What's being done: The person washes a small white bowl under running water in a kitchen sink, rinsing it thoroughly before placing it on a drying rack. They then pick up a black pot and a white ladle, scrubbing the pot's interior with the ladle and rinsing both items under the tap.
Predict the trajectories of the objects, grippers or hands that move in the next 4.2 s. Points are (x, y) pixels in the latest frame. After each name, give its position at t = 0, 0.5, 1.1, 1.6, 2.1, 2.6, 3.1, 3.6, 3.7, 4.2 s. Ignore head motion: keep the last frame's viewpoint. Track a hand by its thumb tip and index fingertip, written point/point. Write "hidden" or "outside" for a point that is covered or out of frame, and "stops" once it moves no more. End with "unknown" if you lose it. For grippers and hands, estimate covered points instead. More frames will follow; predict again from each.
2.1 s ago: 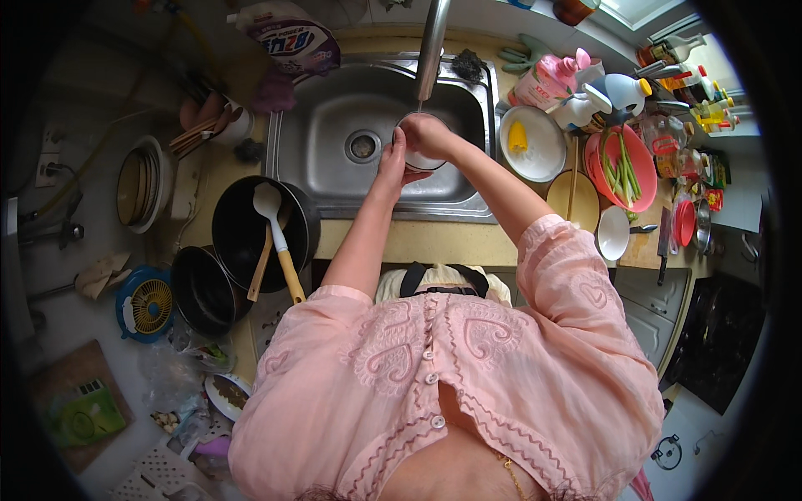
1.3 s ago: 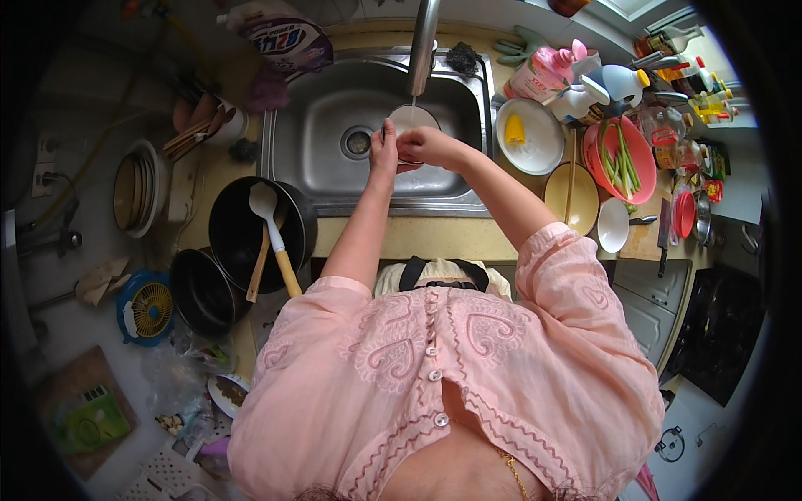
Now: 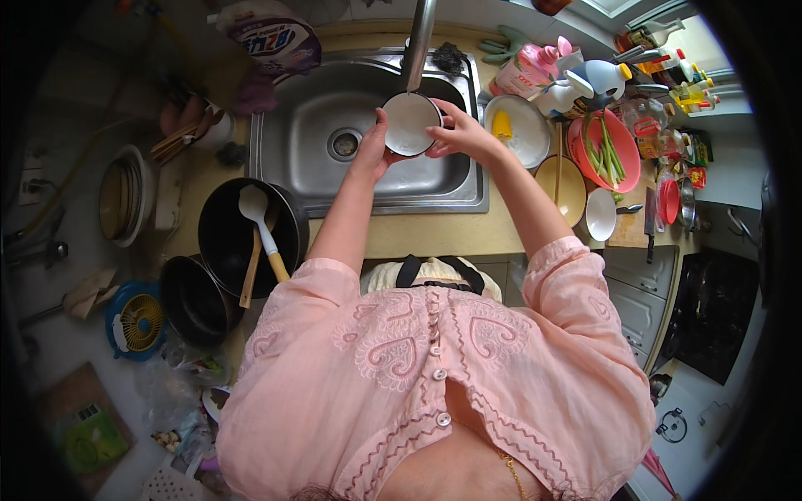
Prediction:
small white bowl with dark rim: (411, 124) (423, 114) (421, 123) (421, 138) (415, 126) (418, 141) (418, 126) (406, 140) stops
left hand: (384, 111)/(403, 115) (422, 120)/(425, 124) (413, 124)/(402, 118) (408, 125)/(403, 121) (403, 129)/(399, 120) (406, 127)/(403, 117) (397, 130)/(403, 133) (402, 155)/(388, 135) (398, 153)/(382, 136) (394, 153)/(376, 133)
right hand: (426, 130)/(426, 106) (430, 138)/(444, 93) (433, 138)/(446, 105) (432, 135)/(439, 122) (423, 136)/(436, 109) (426, 132)/(431, 122) (429, 130)/(432, 121) (404, 139)/(401, 137) (409, 150)/(407, 147) (409, 143)/(404, 145)

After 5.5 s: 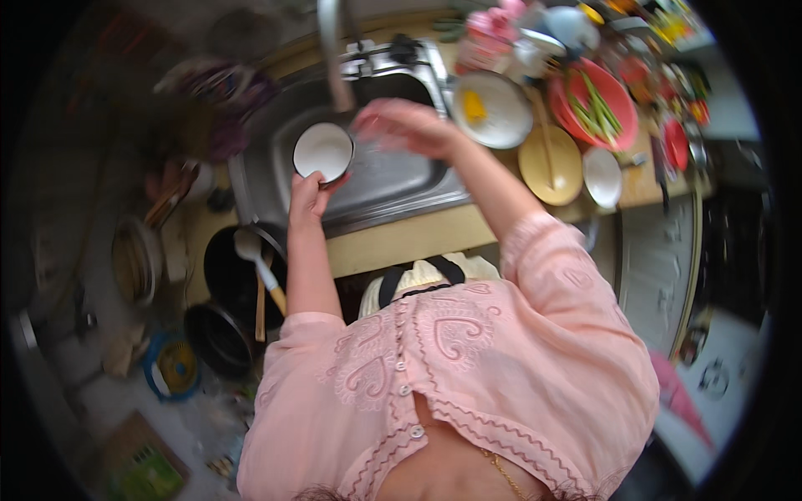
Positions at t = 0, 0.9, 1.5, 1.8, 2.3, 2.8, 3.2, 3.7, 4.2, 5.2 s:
small white bowl with dark rim: (323, 154) (352, 160) (502, 232) (570, 231) (603, 235) (605, 250) (601, 262) (603, 258) (565, 259) (584, 242)
white pull-out dish drawer: hidden (597, 205) (597, 205) (597, 205) (571, 194) (564, 194) (562, 197) (598, 247) (589, 268) (587, 274)
left hand: (324, 177)/(316, 153) (348, 183)/(330, 147) (498, 260)/(492, 227) (561, 252)/(558, 225) (601, 253)/(592, 233) (605, 266)/(595, 248) (602, 279)/(592, 259) (600, 275)/(593, 254) (563, 272)/(555, 257) (572, 255)/(563, 241)
right hand: (385, 131)/(372, 132) (437, 212)/(429, 193) (592, 230)/(588, 228) (600, 225)/(598, 221) (584, 203)/(576, 188) (573, 206)/(564, 189) (569, 219)/(565, 199) (609, 252)/(612, 245) (606, 271)/(608, 263) (595, 240)/(592, 238)

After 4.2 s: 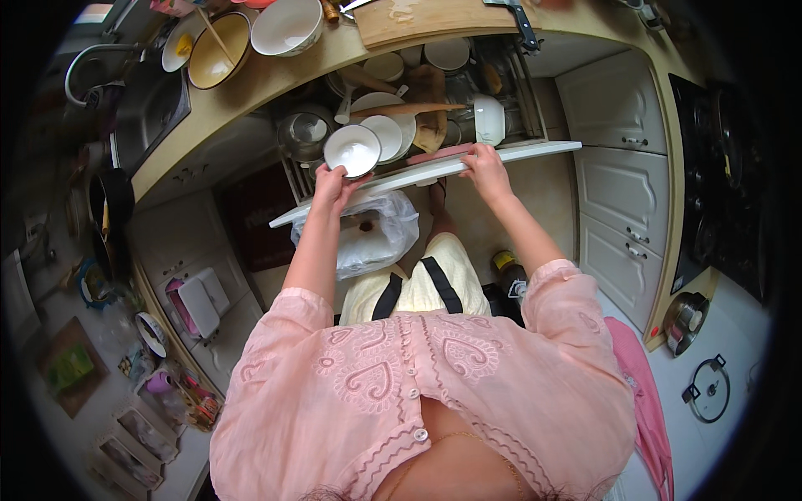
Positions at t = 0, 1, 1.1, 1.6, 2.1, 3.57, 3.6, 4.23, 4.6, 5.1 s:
small white bowl with dark rim: (352, 152) (396, 129) (396, 129) (383, 144) (380, 142) hidden hidden hidden hidden hidden
white pull-out dish drawer: (426, 169) (422, 177) (422, 177) (422, 177) (422, 177) (399, 98) (401, 93) (383, 71) stops
left hand: (350, 170)/(348, 154) (387, 150)/(380, 135) (387, 150)/(379, 136) (376, 162)/(364, 157) (389, 165)/(374, 148) (421, 123)/(414, 83) (421, 120)/(412, 81) (385, 115)/(359, 84) (289, 138)/(256, 117) unknown
right hand: (465, 174)/(463, 160) (420, 123)/(420, 123) (419, 124)/(418, 121) (404, 139)/(406, 133) (426, 147)/(426, 139) (452, 106)/(439, 82) (451, 102)/(438, 78) (436, 84)/(425, 60) (294, 107)/(275, 98) (170, 146)/(161, 143)

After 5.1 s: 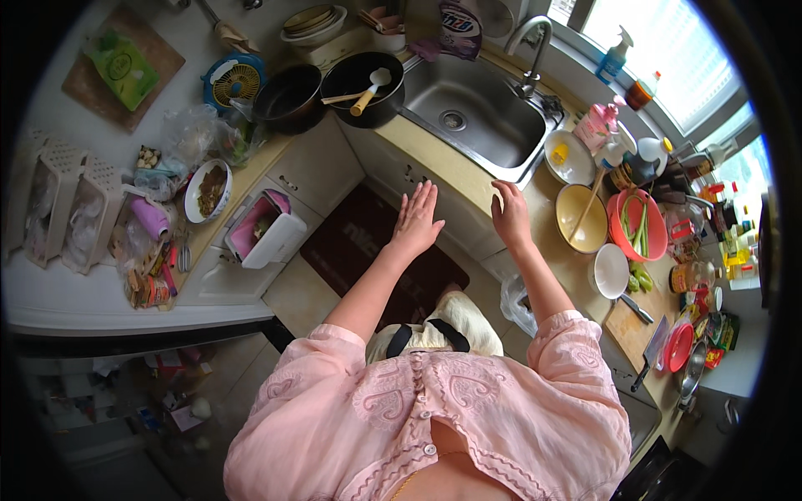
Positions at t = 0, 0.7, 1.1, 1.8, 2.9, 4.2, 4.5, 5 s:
large black pot: (366, 89) (361, 88) (390, 105) (398, 110) (396, 107) stops
white dish brush with wooden handle: (371, 90) (371, 90) (371, 90) (410, 98) (399, 102) (407, 98) (417, 102) (405, 95)
wooden spatula: (342, 98) (346, 95) (376, 110) (372, 113) (369, 116) (355, 110) stops
right hand: (496, 198)/(495, 185) (384, 104)/(383, 101) (407, 116)/(420, 125) (421, 120)/(417, 114) (413, 123)/(416, 126) (418, 124)/(415, 113) (421, 119)/(423, 124) (409, 116)/(414, 120)

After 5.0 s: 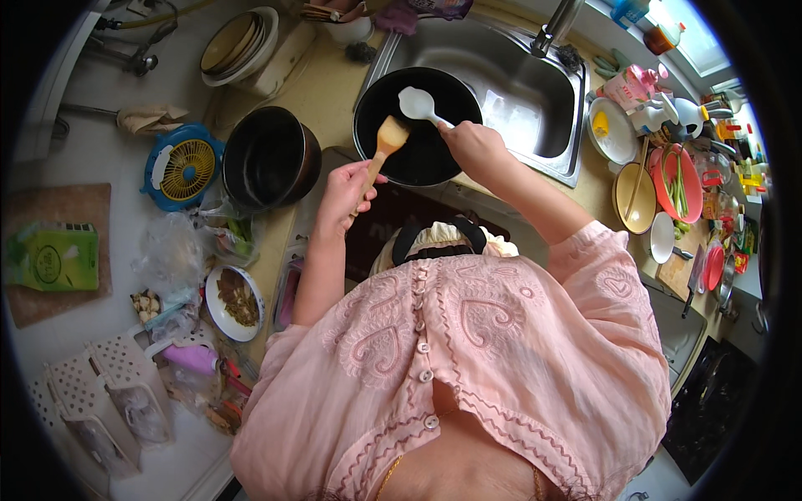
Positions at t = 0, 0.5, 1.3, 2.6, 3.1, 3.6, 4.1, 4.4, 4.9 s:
large black pot: (417, 127) (417, 127) (421, 127) (474, 152) (473, 150) (476, 151) (503, 149) (492, 142) (488, 141)
white dish brush with wooden handle: (444, 124) (452, 119) (459, 152) (519, 164) (523, 169) (488, 146) (493, 161) (498, 174) (507, 151)
wooden spatula: (377, 162) (367, 148) (342, 108) (369, 113) (366, 117) stops
left hand: (368, 169)/(381, 164) (356, 161)/(366, 151) (342, 144)/(337, 130) (362, 137)/(359, 122) (355, 145)/(353, 130) (424, 159)/(416, 141) (455, 144)/(449, 121) (450, 162)/(438, 123) (455, 175)/(438, 139)
right hand: (447, 142)/(451, 141) (467, 132)/(452, 119) (469, 162)/(463, 149) (526, 180)/(526, 169) (527, 181)/(529, 164) (490, 156)/(496, 170) (500, 165)/(495, 164) (504, 172)/(496, 173) (515, 141)/(502, 145)

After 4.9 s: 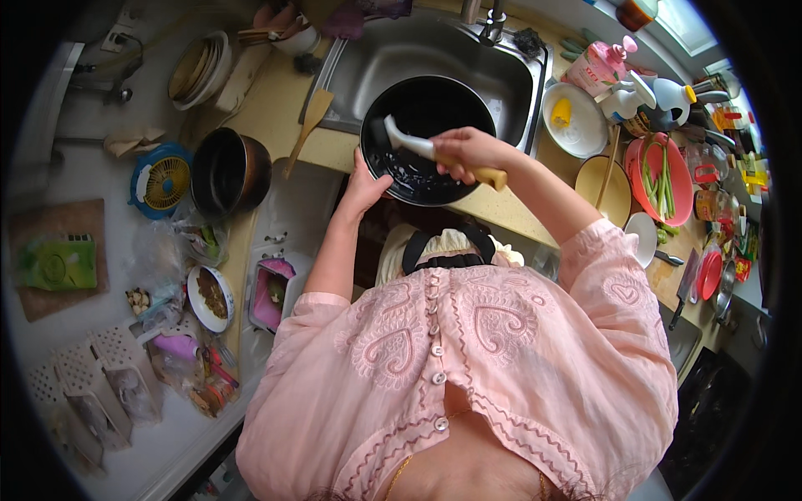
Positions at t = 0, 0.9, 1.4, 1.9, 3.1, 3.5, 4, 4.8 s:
large black pot: (429, 140) (450, 125) (485, 138) (503, 143) (432, 113) (383, 133) (370, 144) (441, 159)
white dish brush with wooden handle: (432, 152) (482, 148) (519, 127) (488, 86) (476, 122) (498, 122) (502, 126) (589, 109)
left hand: (388, 179)/(373, 144) (401, 135)/(398, 115) (437, 149)/(437, 137) (464, 168)/(462, 169) (385, 139)/(384, 124) (339, 165)/(334, 149) (343, 137)/(314, 129) (586, 25)/(612, 40)
right hand: (436, 142)/(427, 146) (490, 157)/(488, 152) (523, 136)/(524, 134) (483, 85)/(497, 101) (482, 132)/(479, 129) (516, 131)/(497, 124) (508, 137)/(504, 138) (597, 123)/(581, 109)

